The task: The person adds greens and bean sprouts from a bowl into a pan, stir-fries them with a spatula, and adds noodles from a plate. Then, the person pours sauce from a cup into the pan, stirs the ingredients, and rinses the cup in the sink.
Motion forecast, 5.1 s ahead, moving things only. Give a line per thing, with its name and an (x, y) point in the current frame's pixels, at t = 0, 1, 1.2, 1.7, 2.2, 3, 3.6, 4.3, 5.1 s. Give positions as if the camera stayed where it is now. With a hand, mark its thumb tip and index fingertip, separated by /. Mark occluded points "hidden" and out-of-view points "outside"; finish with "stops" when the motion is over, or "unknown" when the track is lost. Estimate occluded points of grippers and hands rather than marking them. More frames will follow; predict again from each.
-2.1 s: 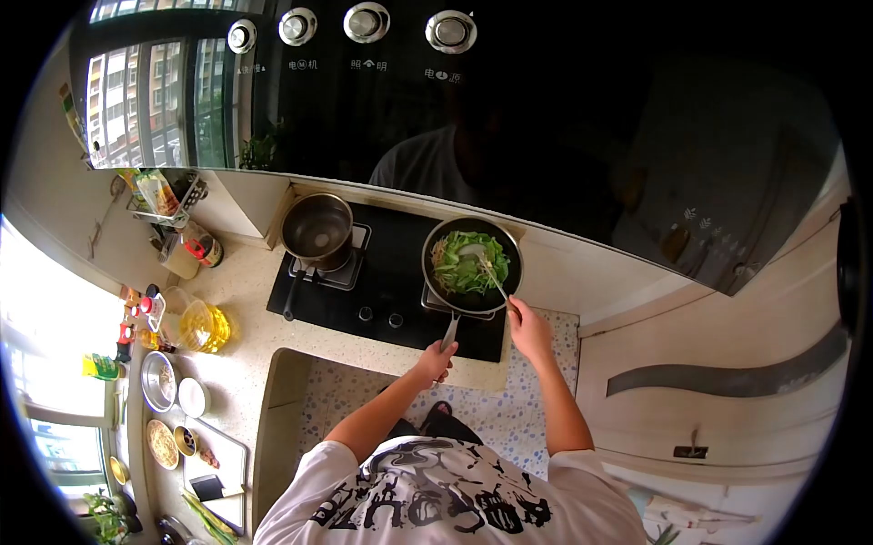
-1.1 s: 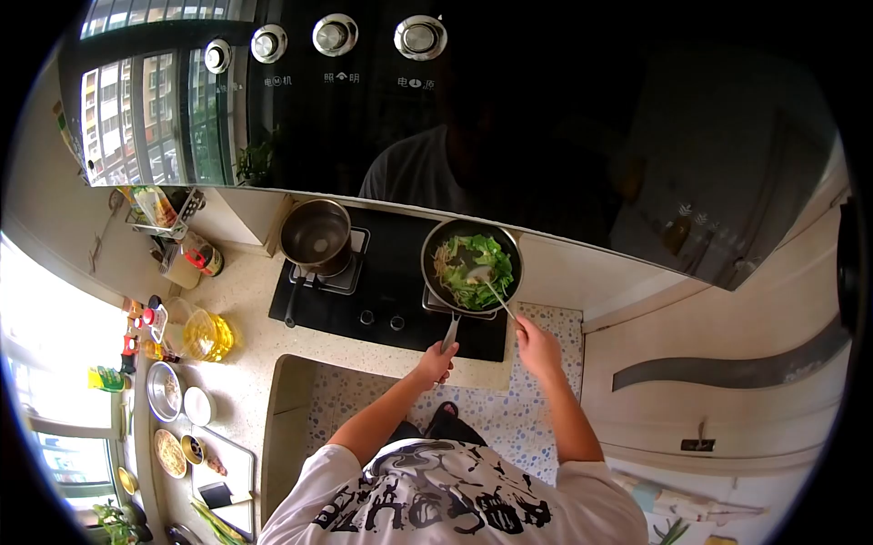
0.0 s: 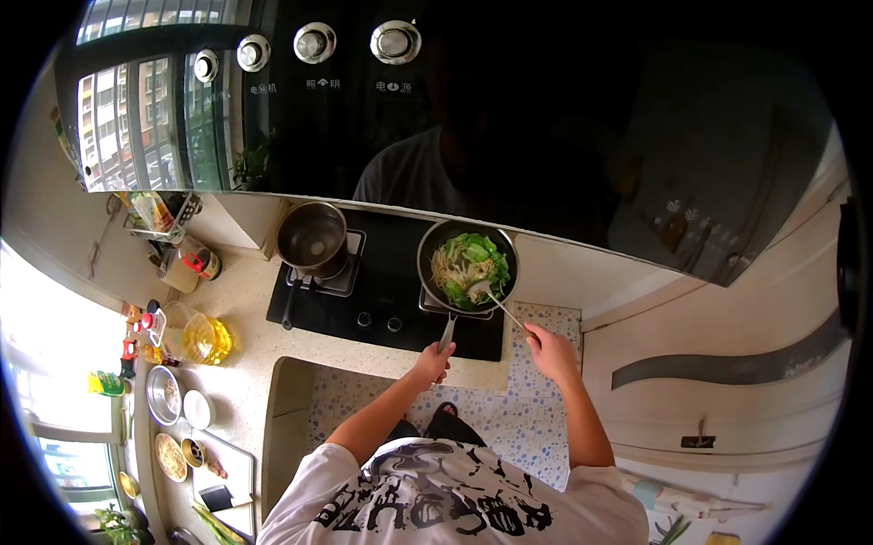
metal spatula with wooden handle: (502, 308) (482, 300) (514, 307) (502, 285) (516, 278) (502, 299) (499, 294) (510, 309) (520, 333)
left hand: (456, 343)/(450, 350) (458, 343)/(452, 349) (456, 343)/(452, 349) (457, 344)/(451, 349) (455, 343)/(452, 349) (458, 343)/(452, 350) (457, 343)/(452, 350) (443, 380)/(435, 378) (455, 384)/(449, 382)
right hand: (530, 337)/(528, 325) (506, 332)/(504, 318) (540, 338)/(538, 325) (527, 317)/(531, 309) (541, 303)/(545, 298) (526, 328)/(530, 321) (524, 323)/(526, 311) (532, 341)/(535, 332) (549, 372)/(551, 360)

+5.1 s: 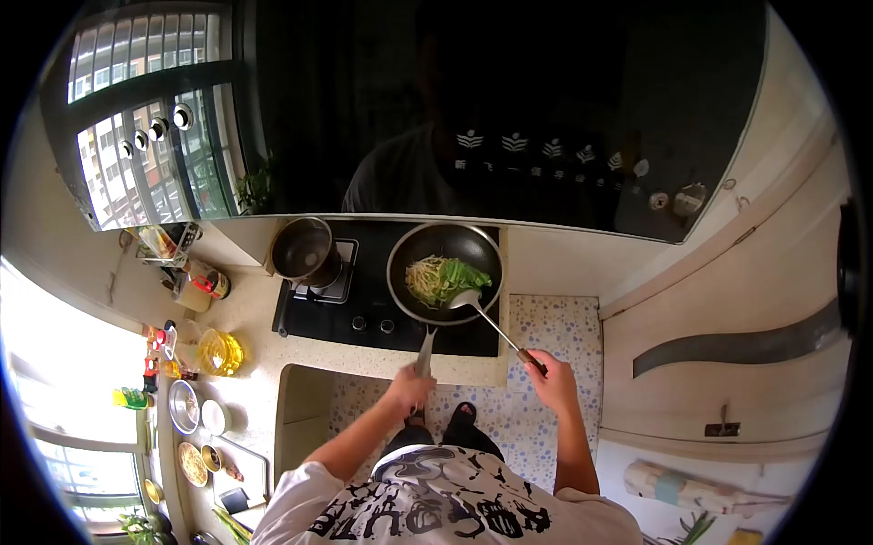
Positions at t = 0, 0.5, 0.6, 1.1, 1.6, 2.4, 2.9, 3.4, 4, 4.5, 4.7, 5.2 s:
metal spatula with wooden handle: (494, 324) (496, 320) (498, 320) (503, 316) (478, 272) (488, 259) (479, 300) (456, 295) (461, 307) (470, 286) (474, 301) (477, 306)
left hand: (435, 380)/(430, 378) (436, 387)/(430, 385) (438, 386)/(431, 381) (434, 370)/(430, 367) (439, 361)/(433, 358) (440, 346)/(438, 351) (434, 345)/(438, 352) (432, 343)/(441, 353) (432, 348)/(442, 359) (434, 349)/(444, 359) (435, 351)/(443, 359) (437, 363)/(443, 363)
right hand: (528, 364)/(531, 352) (529, 360)/(532, 347) (529, 359)/(531, 348) (528, 356)/(533, 346) (500, 304)/(505, 297) (505, 292)/(511, 287) (505, 334)/(509, 325) (480, 326)/(486, 316) (484, 336)/(489, 328) (487, 319)/(493, 311) (499, 334)/(505, 326) (502, 335)/(510, 329)

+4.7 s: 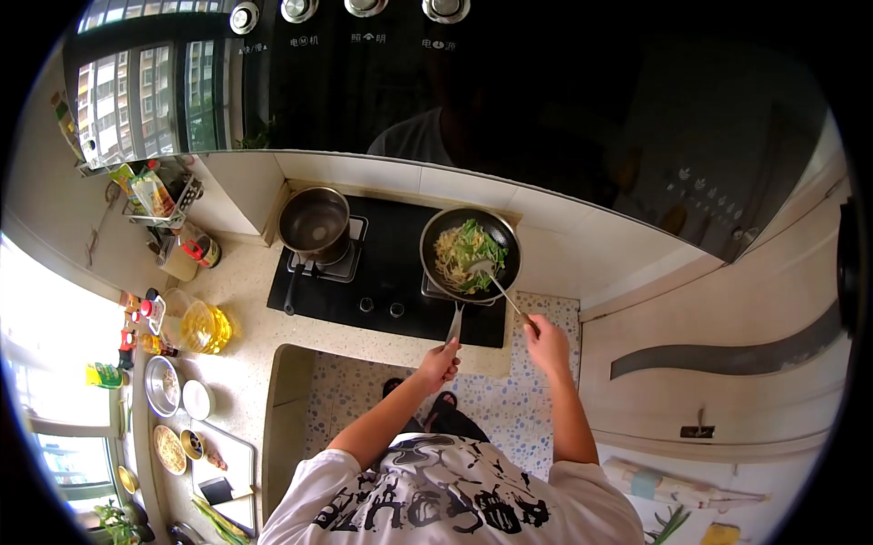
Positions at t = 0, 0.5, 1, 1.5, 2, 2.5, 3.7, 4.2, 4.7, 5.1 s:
metal spatula with wooden handle: (503, 292) (508, 297) (487, 282) (496, 280) (509, 292) (531, 283) (491, 252) (488, 290) (488, 257) (508, 280)
right hand: (526, 325)/(531, 319) (532, 327)/(536, 321) (513, 317)/(516, 307) (532, 306)/(530, 292) (540, 316)/(542, 311) (563, 304)/(564, 294) (509, 273)/(507, 276) (526, 314)/(523, 302) (502, 275)/(503, 267) (539, 307)/(538, 296)

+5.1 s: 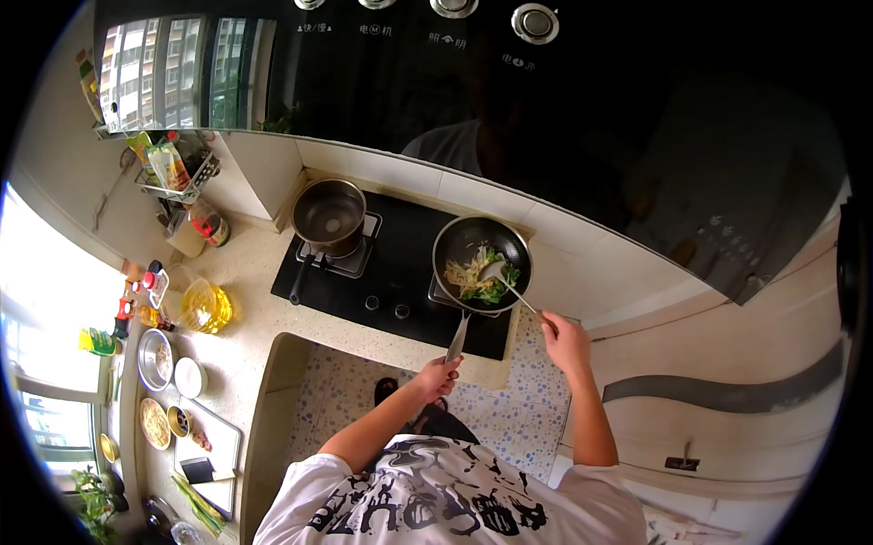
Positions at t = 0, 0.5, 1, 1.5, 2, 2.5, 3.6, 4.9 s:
metal spatula with wooden handle: (518, 296) (510, 279) (500, 299) stops
large stainless steel bowl: (155, 360) (155, 360) (155, 360) (155, 360) (155, 360) (155, 360) (155, 359) (274, 383)
handful of bean sprouts: hidden hidden hidden hidden (161, 356) (161, 356) (161, 356) (278, 368)
left hand: (459, 359)/(464, 358) (460, 359)/(465, 359) (460, 359)/(464, 361) (435, 367)/(442, 365) (368, 384)/(377, 376) (258, 453)/(257, 441) (153, 381)/(148, 380) (266, 426)/(261, 404)
right hand: (546, 325)/(546, 314) (527, 312)/(530, 304) (510, 339)/(519, 332) (505, 340)/(519, 333) (445, 362)/(460, 335) (414, 359)/(416, 334) (227, 391)/(228, 380) (407, 421)/(404, 406)

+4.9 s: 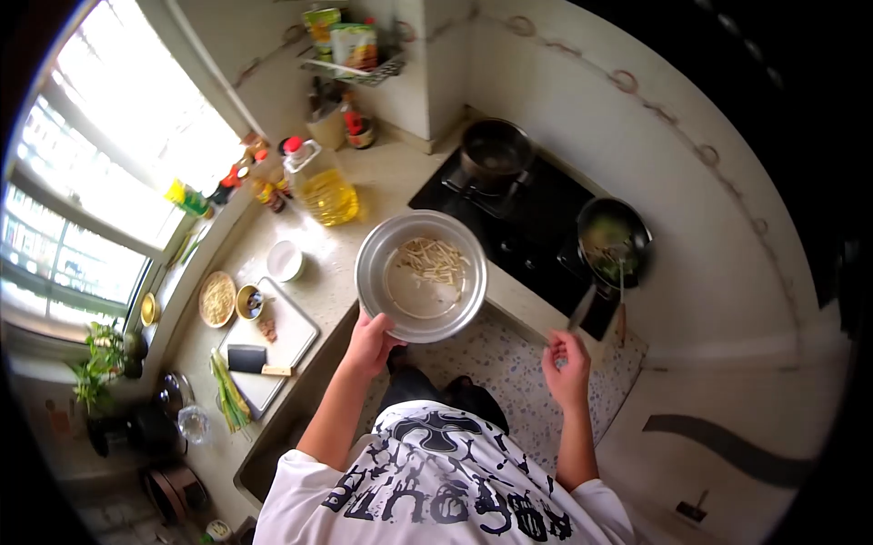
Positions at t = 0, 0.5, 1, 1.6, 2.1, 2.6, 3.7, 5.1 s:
large stainless steel bowl: (421, 275) (565, 285) (581, 262) (556, 249) (537, 241) (568, 246) stops
handful of bean sprouts: (432, 262) (568, 272) (578, 253) (640, 226) (624, 233) (562, 232) (638, 218) (567, 247)
left hand: (392, 318)/(391, 295) (531, 308)/(528, 280) (548, 279)/(546, 255) (526, 271)/(524, 254) (510, 265)/(508, 248) (539, 272)/(532, 250) (534, 270)/(530, 249) (538, 271)/(525, 241)
right hand: (547, 349)/(553, 332) (576, 300)/(575, 282) (582, 272)/(578, 253) (641, 226)/(645, 218) (632, 237)/(631, 227) (565, 243)/(566, 215) (638, 217)/(642, 205) (576, 249)/(576, 243)

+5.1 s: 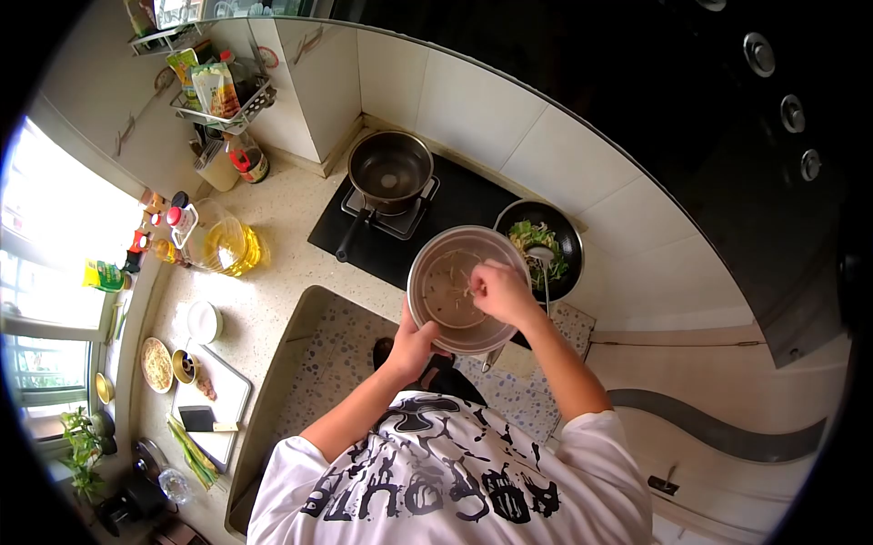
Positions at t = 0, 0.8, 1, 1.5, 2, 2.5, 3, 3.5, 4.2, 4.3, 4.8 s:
large stainless steel bowl: (468, 289) (460, 286) (459, 285) (464, 285) (465, 287) (470, 285) (476, 286) (471, 287) (429, 289) (412, 293) (342, 363)
handful of bean sprouts: (472, 286) (556, 246) (557, 244) (479, 285) (467, 290) (517, 269) (499, 281) (566, 237) hidden hidden hidden
left hand: (436, 328)/(421, 290) (428, 325)/(419, 290) (428, 323)/(421, 292) (431, 321)/(422, 290) (432, 324)/(422, 289) (437, 321)/(428, 290) (442, 321)/(434, 290) (438, 321)/(433, 293) (399, 330)/(390, 301) (383, 333)/(372, 302) (317, 399)/(311, 380)
right hand: (480, 293)/(480, 287) (553, 244)/(556, 242) (557, 240)/(558, 239) (483, 287)/(483, 276) (475, 299)/(473, 290) (516, 273)/(517, 265) (505, 283)/(498, 276) (565, 239)/(565, 231) (501, 292)/(507, 286) (475, 303)/(477, 291) (392, 352)/(384, 335)

